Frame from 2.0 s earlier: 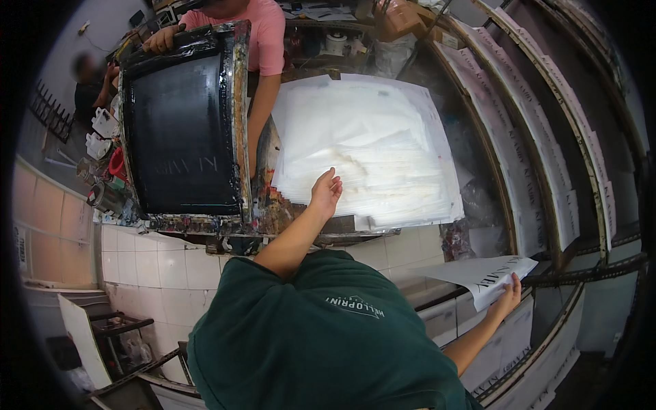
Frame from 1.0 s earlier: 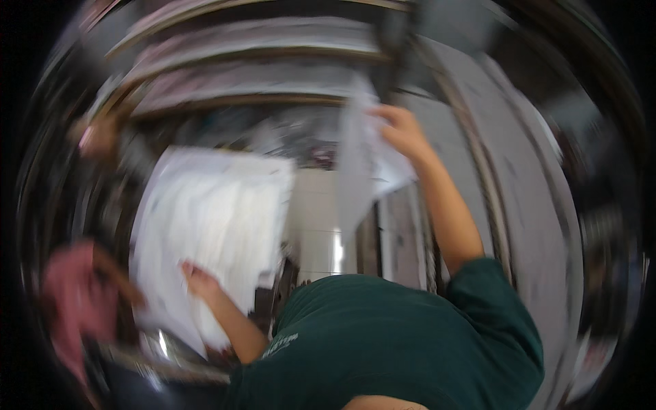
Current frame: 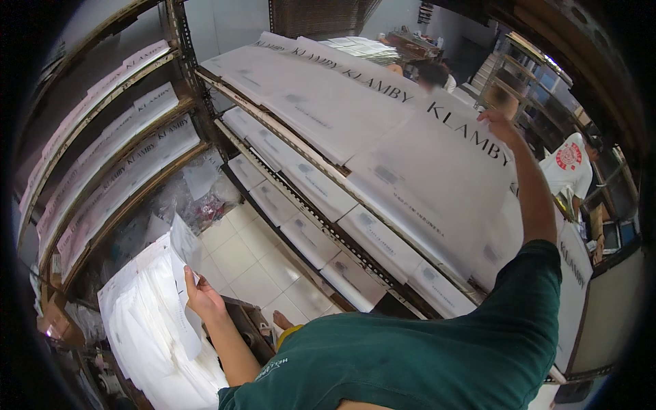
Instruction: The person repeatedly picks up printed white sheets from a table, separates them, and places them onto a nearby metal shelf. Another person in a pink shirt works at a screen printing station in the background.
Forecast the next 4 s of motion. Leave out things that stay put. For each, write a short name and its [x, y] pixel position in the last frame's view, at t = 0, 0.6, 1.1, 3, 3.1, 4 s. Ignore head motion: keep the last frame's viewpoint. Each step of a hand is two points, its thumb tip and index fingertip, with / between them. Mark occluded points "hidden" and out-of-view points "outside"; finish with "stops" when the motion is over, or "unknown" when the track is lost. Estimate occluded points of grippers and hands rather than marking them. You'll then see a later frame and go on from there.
white KLAMBY printed sheet: [436, 174] [423, 164] stops
white KLAMBY printed sheet: [184, 282] [227, 289] [218, 275] [249, 227] [248, 227] [260, 230]
left hand: [185, 270]/[187, 266] [193, 285]/[194, 281] [189, 268]/[191, 262] [197, 320]/[204, 315] stops
right hand: [495, 129]/[482, 120] [484, 126]/[474, 120] [465, 100]/[464, 95] [246, 184]/[240, 179] [247, 184]/[241, 179] [256, 182]/[251, 177]

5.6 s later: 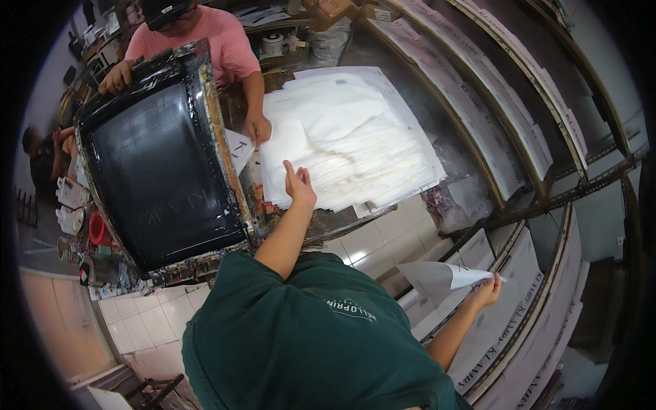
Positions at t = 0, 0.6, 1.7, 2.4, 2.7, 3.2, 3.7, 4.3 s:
white KLAMBY printed sheet: [446, 280] [465, 296] outside outside hidden hidden hidden hidden
white KLAMBY printed sheet: [238, 150] [330, 108] [446, 268] [458, 274] [471, 268] [421, 249] [433, 263] [445, 300]
left hand: [286, 162]/[294, 166] [338, 115]/[346, 118] [443, 242]/[439, 245] [470, 249]/[471, 245] [461, 253]/[464, 250] [452, 253]/[455, 250] [407, 243]/[414, 221] [399, 255]/[408, 238]
right hand: [492, 278]/[496, 273] [504, 309]/[515, 294] unknown

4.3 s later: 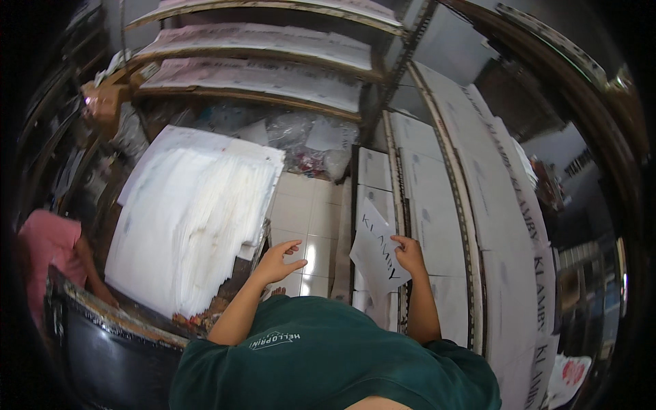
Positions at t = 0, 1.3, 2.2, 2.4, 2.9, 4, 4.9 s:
white KLAMBY printed sheet: [377, 251] [375, 266] [350, 223] [352, 228] [357, 234] [355, 227] [429, 267]
white KLAMBY printed sheet: hidden hidden hidden hidden hidden [132, 261] [185, 165]
left hand: [305, 264]/[299, 243] [316, 264]/[316, 245] [288, 266]/[276, 249] [286, 262]/[277, 247] [233, 256]/[231, 254] [177, 251]/[175, 256] [186, 153]/[180, 159]
right hand: [401, 249]/[395, 238] [394, 270]/[389, 256] [367, 218]/[363, 208] [372, 219]/[368, 210] [372, 227]/[369, 218] [379, 222]/[376, 211] [466, 293]/[474, 277]

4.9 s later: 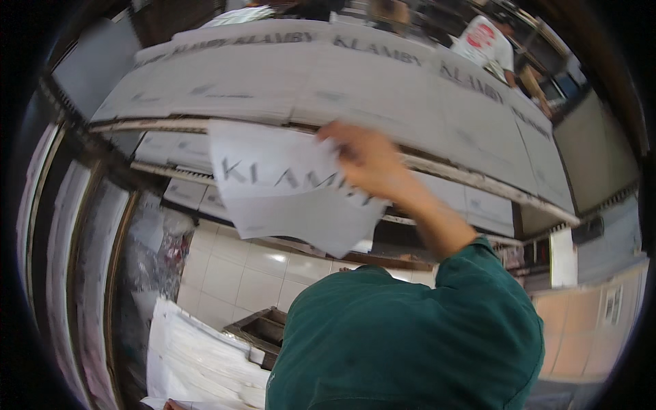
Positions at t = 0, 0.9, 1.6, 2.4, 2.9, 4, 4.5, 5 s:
white KLAMBY printed sheet: [297, 190] [541, 168] [526, 160] [542, 148] hidden hidden hidden hidden
white KLAMBY printed sheet: [179, 404] [219, 296] [270, 273] [258, 269] [219, 252] [160, 224] [145, 249] [132, 255]
left hand: [168, 403]/[174, 408] [189, 297]/[187, 300] [213, 288]/[211, 290] [218, 287]/[214, 287] [225, 267]/[223, 266] [167, 311]/[169, 319] [111, 324]/[106, 329] unknown
right hand: [348, 156]/[330, 139] [555, 113]/[554, 111] [540, 108]/[538, 107] [556, 208]/[552, 190] [233, 245]/[221, 235] [145, 229]/[142, 228] [127, 241]/[125, 244] [127, 239]/[125, 242]

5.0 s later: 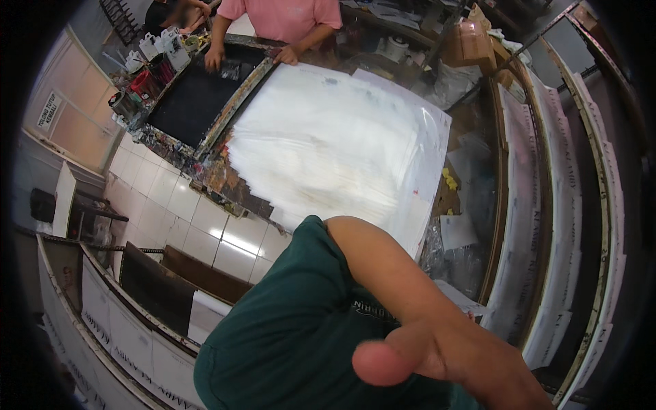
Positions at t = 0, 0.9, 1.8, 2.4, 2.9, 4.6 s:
white KLAMBY printed sheet: [459, 299] [450, 305] [445, 309] [428, 370] outside outside
white KLAMBY printed sheet: hidden [229, 95] [306, 90] [463, 180] [463, 249] [479, 278]
right hand: [464, 317]/[468, 312] [467, 308]/[470, 303] [459, 322]/[467, 314] outside outside [443, 385]/[446, 389]

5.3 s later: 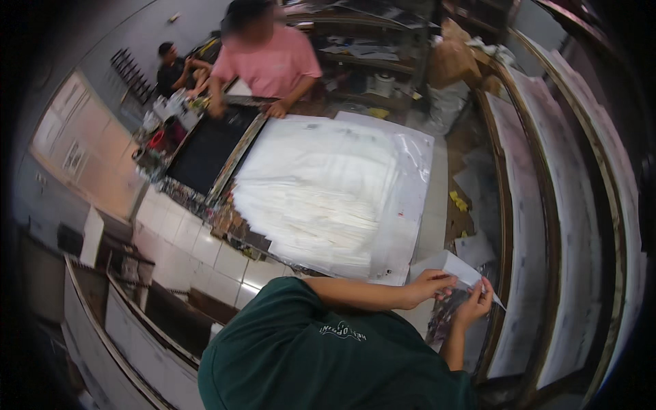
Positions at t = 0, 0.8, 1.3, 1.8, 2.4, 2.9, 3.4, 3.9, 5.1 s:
white KLAMBY printed sheet: [451, 275] [462, 275] [473, 286] [457, 330] [392, 407] outside outside outside outside
white KLAMBY printed sheet: hidden [211, 160] [211, 160] [284, 145] [463, 224] [459, 349] [439, 365] [424, 385] [319, 388]
left hand: [454, 276]/[456, 281] [347, 216]/[353, 214] [279, 178]/[285, 179] [302, 155]/[299, 155] [422, 206]/[433, 213] [445, 306]/[445, 320] [437, 315]/[434, 331] [420, 340]/[411, 348] [360, 356]/[359, 365]
right hand: [481, 284]/[484, 277] [510, 273]/[515, 265] [504, 295]/[511, 288] [479, 351]/[491, 347] outside outside outside outside [348, 377]/[360, 377]

